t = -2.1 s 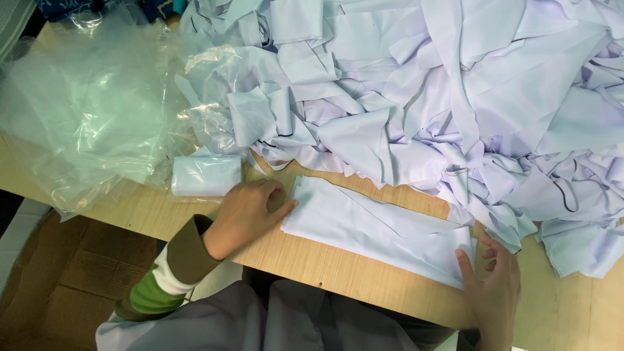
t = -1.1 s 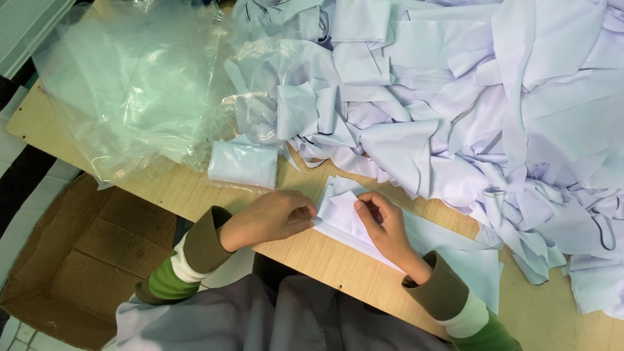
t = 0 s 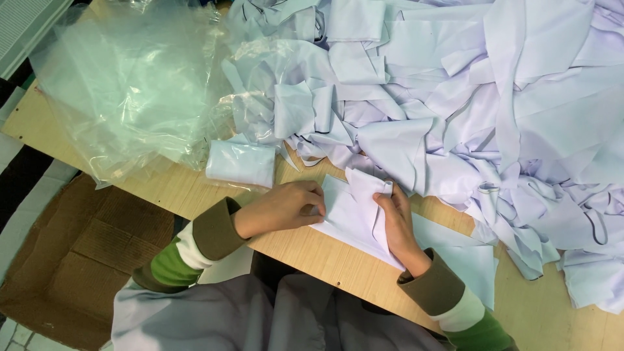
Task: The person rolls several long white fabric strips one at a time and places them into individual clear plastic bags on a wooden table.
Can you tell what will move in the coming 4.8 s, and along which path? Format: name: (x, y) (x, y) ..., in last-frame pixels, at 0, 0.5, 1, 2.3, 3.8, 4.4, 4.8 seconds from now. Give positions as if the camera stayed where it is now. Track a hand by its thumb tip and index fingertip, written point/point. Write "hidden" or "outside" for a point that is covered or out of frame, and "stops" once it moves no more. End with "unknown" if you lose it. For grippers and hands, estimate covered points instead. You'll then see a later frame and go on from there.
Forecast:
white fabric strip stack: (417, 236) (410, 235) (410, 236) (393, 231) (393, 231) (412, 245) (410, 237)
left hand: (318, 221)/(319, 217) (337, 211)/(335, 206) (318, 224)/(316, 217) (318, 229)/(311, 224) (357, 230)/(379, 203) (359, 230)/(380, 201) (358, 190)/(367, 166)
right hand: (376, 192)/(378, 196) (336, 221)/(345, 208) (331, 223)/(339, 210) (388, 268)/(390, 231) (417, 252)/(411, 235) (496, 321)/(511, 320) (448, 240)/(449, 223)

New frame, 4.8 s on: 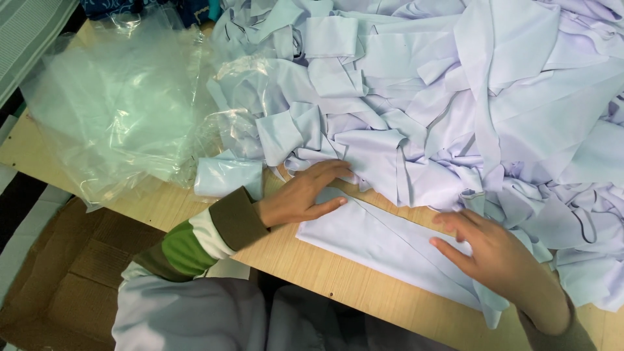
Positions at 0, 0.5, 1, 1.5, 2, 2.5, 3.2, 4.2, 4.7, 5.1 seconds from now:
white fabric strip stack: (390, 244) (390, 244) (416, 253) (407, 250) (415, 257) (408, 253) (409, 270) stops
tapered white fabric strip: (374, 158) (374, 158) (374, 158) (374, 158) (374, 158) (374, 158) (374, 158) (382, 143) (432, 183) (426, 219)
left hand: (343, 200)/(351, 176) (345, 240)/(362, 218) (347, 241)/(363, 213) (347, 241)/(363, 214) (346, 242)/(362, 214) (347, 241)/(362, 214) (364, 185)/(375, 155) (358, 98)/(360, 59) (340, 126)/(326, 133) (345, 160)/(319, 155)
right hand: (437, 246)/(436, 228) (470, 295)/(485, 270) (516, 291)/(522, 278) (500, 314)/(502, 308) (487, 290)/(484, 278) (454, 271)/(453, 259) (445, 231)/(445, 212) (409, 190)/(417, 199) (488, 209)/(478, 212) (481, 264)/(469, 245)

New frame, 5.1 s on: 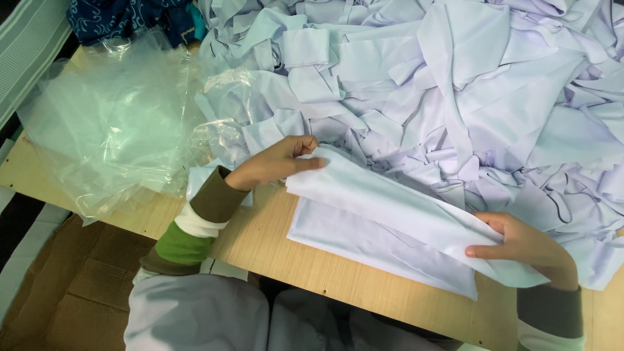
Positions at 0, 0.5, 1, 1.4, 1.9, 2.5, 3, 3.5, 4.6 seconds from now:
tapered white fabric strip: (408, 212) (397, 245) (397, 245) (392, 242) (390, 242) (394, 244) (392, 243) (392, 242) (398, 240)
left hand: (327, 160)/(302, 157) (322, 212)/(333, 176) (312, 200)/(331, 179) (314, 202)/(332, 184) (306, 199)/(321, 185) (335, 240)/(339, 207) (334, 236)/(340, 207) (333, 237)/(336, 205) (317, 223)/(292, 222)
right hand: (463, 251)/(452, 235) (460, 291)/(451, 240) (473, 283)/(474, 270) (494, 263)/(479, 265) (482, 285)/(478, 269) (491, 274)/(490, 255) (471, 267)/(479, 253) (478, 291)/(483, 275) (332, 243)/(323, 215)

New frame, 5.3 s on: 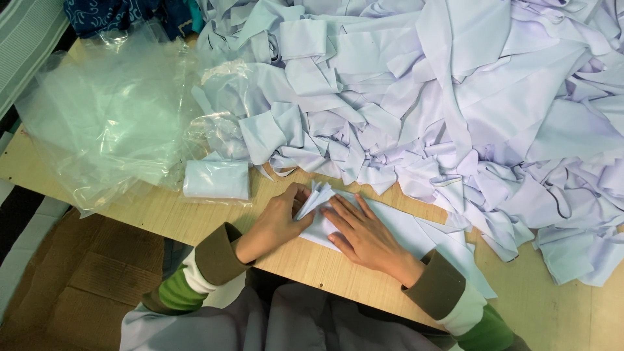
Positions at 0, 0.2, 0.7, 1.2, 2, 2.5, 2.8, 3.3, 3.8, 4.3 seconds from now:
white fabric strip stack: (402, 239) (402, 239) (402, 239) (406, 241) (410, 240) (368, 226) (369, 225) (361, 210) stops
tapered white fabric strip: (398, 233) (400, 233) (402, 235) (406, 237) (410, 236) (367, 219) (374, 225) (368, 219) stops
left hand: (316, 215)/(310, 198) (317, 212)/(311, 196) (336, 219)/(333, 193) (345, 232)/(340, 195) (337, 223)/(320, 219) (323, 198)/(318, 186) (323, 196)/(323, 180) (326, 202)/(314, 187) (318, 198)/(314, 192) (315, 205)/(320, 201)
right hand: (328, 237)/(323, 213) (331, 237)/(325, 216) (333, 237)/(334, 212) (351, 222)/(338, 216) (345, 228)/(348, 223) (376, 224)/(371, 204) (347, 197)/(336, 164) (347, 179)/(344, 173) (344, 180)/(338, 168) (357, 185)/(354, 190)

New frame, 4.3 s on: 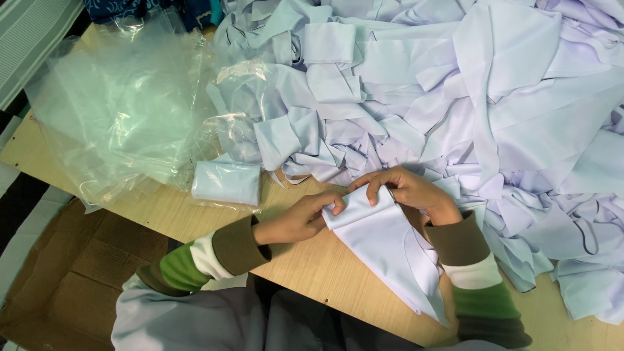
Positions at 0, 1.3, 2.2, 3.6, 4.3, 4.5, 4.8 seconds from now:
white fabric strip stack: (375, 229) (363, 207) (355, 199) (358, 194) (352, 185) stops
tapered white fabric strip: (380, 238) (367, 220) (353, 213) (356, 207) (349, 193) (349, 189) (351, 186)
left hand: (329, 217)/(336, 214) (341, 205)/(346, 182) (336, 206)/(346, 194) (331, 196)/(340, 179) (336, 191)/(342, 189) (335, 193)/(339, 183) (337, 198)/(341, 182)
right hand: (376, 199)/(372, 205) (366, 201)/(352, 185) (374, 196)/(360, 200) (366, 201)/(354, 176) (377, 192)/(356, 150) (407, 170)/(382, 172) (370, 199)/(364, 186)

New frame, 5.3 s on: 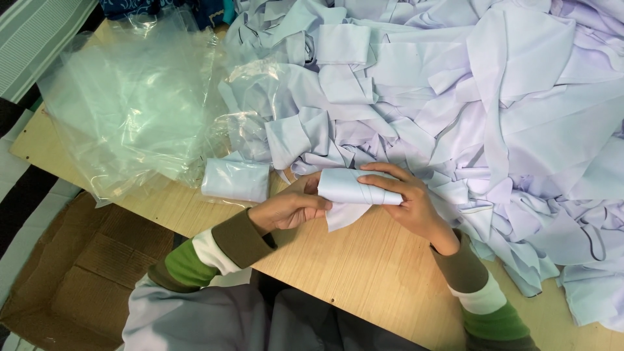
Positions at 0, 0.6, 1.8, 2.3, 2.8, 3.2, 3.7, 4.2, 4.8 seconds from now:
white fabric strip stack: (358, 188) (361, 196) (361, 177) (367, 179) (364, 175) (320, 178) (302, 177) (296, 181) (311, 165)
tapered white fabric strip: (356, 190) (359, 196) (359, 178) (365, 181) (362, 176) (318, 180) (300, 179) (295, 183) (310, 166)
left hand: (335, 204)/(348, 175) (347, 207)/(353, 173) (349, 194)/(345, 159) (353, 198)/(355, 175) (346, 206)/(335, 176) (281, 208)/(268, 174) (274, 204)/(265, 180) (272, 207)/(264, 184) (252, 195)/(246, 183)
right hand: (372, 191)/(360, 179) (411, 191)/(370, 154) (356, 219)/(358, 191) (349, 198)/(343, 190) (351, 193)/(351, 185) (313, 194)/(305, 174) (298, 198)/(291, 178) (291, 201)/(284, 181) (307, 177)/(300, 159)

